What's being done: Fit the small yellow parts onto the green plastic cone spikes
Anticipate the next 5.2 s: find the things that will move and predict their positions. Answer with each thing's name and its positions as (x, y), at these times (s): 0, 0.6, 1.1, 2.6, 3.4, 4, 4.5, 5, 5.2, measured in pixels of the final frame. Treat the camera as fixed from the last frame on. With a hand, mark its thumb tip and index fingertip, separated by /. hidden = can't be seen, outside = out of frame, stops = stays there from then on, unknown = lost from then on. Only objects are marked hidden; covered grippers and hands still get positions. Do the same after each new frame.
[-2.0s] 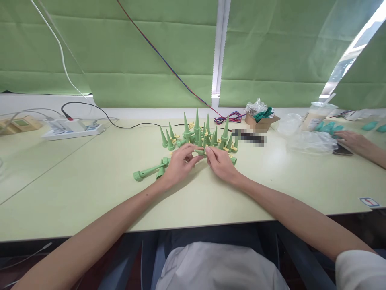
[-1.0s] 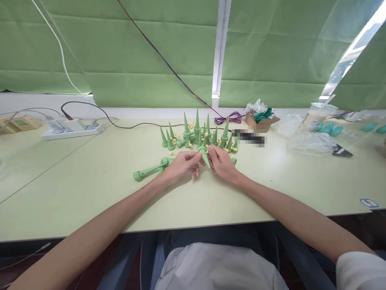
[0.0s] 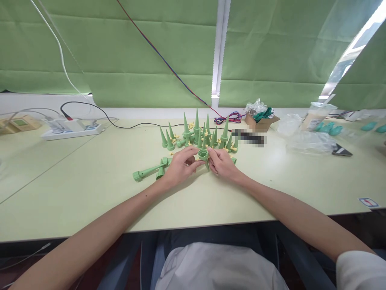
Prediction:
left hand: (206, 161)/(203, 158) (204, 158)/(203, 149) (201, 149)/(202, 165) (205, 162)/(201, 168) (204, 158)/(202, 161) (200, 151)/(196, 162) (202, 151)/(199, 162) (202, 151)/(199, 163) (200, 150)/(203, 161)
right hand: (206, 147)/(216, 167) (209, 145)/(212, 161) (208, 146)/(209, 160) (205, 150)/(212, 164) (206, 147)/(215, 163) (203, 151)/(212, 163) (203, 155)/(213, 163) (201, 159)/(211, 165) (200, 160)/(210, 166)

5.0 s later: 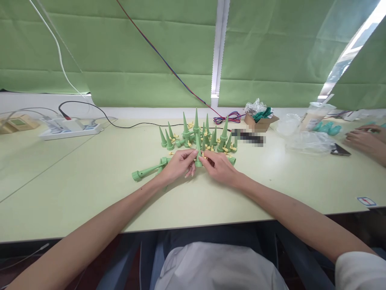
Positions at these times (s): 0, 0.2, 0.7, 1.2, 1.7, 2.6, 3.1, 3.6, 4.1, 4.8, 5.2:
green plastic cone spike: (198, 155) (199, 155) (199, 156) (199, 156) (198, 155) (190, 153) (192, 154) (191, 151) (191, 151) hidden hidden
small yellow valve: (204, 158) (203, 160) (200, 164) (200, 163) (201, 161) (189, 154) (188, 154) hidden hidden hidden hidden
small yellow screw pin: hidden hidden hidden hidden hidden hidden (199, 157) (201, 155) (204, 149) (201, 152) (201, 151)
left hand: (201, 151)/(199, 163) (199, 149)/(202, 160) (201, 152)/(200, 166) (202, 152)/(202, 165) (202, 150)/(205, 155) (195, 151)/(193, 154) (197, 154)/(195, 155) (197, 153)/(191, 142) (206, 163)/(201, 164) (199, 155)/(201, 158) (198, 154)/(201, 156)
right hand: (201, 158)/(211, 164) (200, 159)/(210, 166) (199, 163)/(206, 169) (197, 163)/(208, 168) (195, 162)/(210, 167) (201, 165)/(196, 153) (201, 164)/(197, 155) (202, 156)/(199, 155) (205, 150)/(204, 152) stops

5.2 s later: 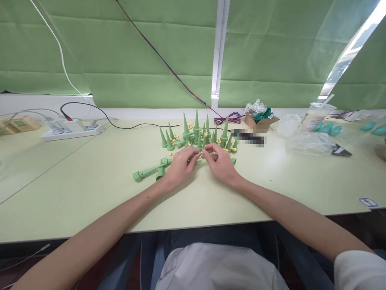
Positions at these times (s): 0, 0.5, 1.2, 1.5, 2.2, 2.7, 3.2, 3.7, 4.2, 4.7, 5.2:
small yellow valve: hidden hidden hidden (188, 154) (188, 155) (189, 156) (198, 156) stops
left hand: (199, 154)/(202, 156) (200, 153)/(200, 158) (199, 153)/(198, 158) (197, 150)/(194, 156) (200, 155)/(196, 153) (197, 153)/(197, 157) (197, 148)/(197, 150) stops

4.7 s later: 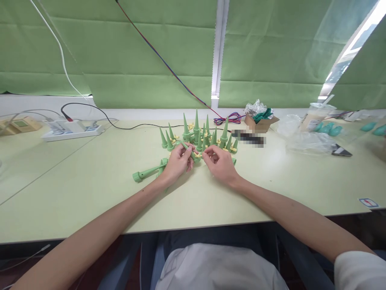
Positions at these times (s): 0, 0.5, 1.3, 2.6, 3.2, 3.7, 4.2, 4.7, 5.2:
green plastic cone spike: (191, 152) (192, 153) (194, 154) (193, 155) (196, 158) (193, 156) (196, 159) stops
left hand: (195, 146)/(195, 149) (196, 146)/(195, 150) (203, 159)/(202, 156) (200, 157)/(199, 155) (202, 161)/(203, 159) (200, 158)/(200, 156) (202, 161)/(204, 159) (201, 159)/(201, 157) (203, 162)/(203, 160)
right hand: (204, 154)/(205, 158) (202, 154)/(203, 157) (202, 153)/(204, 158) (204, 151)/(204, 153) (204, 149)/(213, 162) (204, 152)/(204, 157) (204, 150)/(214, 162) (204, 153)/(206, 158) (204, 151)/(213, 163)

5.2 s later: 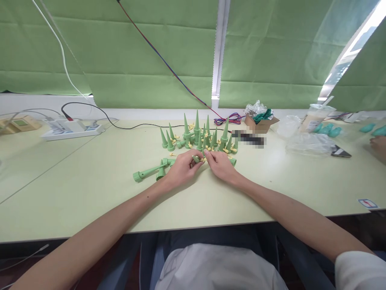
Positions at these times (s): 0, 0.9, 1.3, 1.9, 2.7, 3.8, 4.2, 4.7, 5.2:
right hand: (205, 151)/(214, 163) (204, 152)/(213, 164) (202, 154)/(205, 161) (204, 154)/(210, 163) (203, 154)/(207, 162) (204, 155)/(211, 165) stops

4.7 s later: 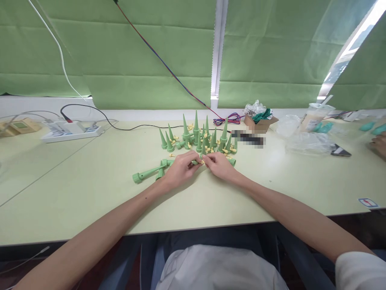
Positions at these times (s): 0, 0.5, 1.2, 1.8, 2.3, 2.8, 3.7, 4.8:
green plastic cone spike: (195, 162) (195, 162) (182, 144) (195, 146) stops
small yellow valve: (202, 163) (202, 163) (189, 146) (198, 149) stops
green plastic cone spike: (167, 164) (167, 164) (167, 164) (167, 164) (167, 164) (173, 161) (170, 134) (196, 161)
small yellow valve: hidden hidden (186, 157) (186, 157) (186, 157) (186, 157) (185, 156) (203, 165)
left hand: (200, 163)/(200, 166) (199, 164)/(200, 167) (189, 146)/(187, 147) (198, 149)/(193, 150) (179, 146)/(178, 148) (171, 164)/(174, 165) (177, 143)/(173, 138) (198, 165)/(196, 166)
right hand: (202, 156)/(211, 167) (203, 157)/(211, 167) (195, 168)/(206, 177) (193, 174)/(204, 182) (194, 173)/(202, 181) (196, 174)/(196, 178) (197, 163)/(186, 150) (208, 169)/(204, 169)

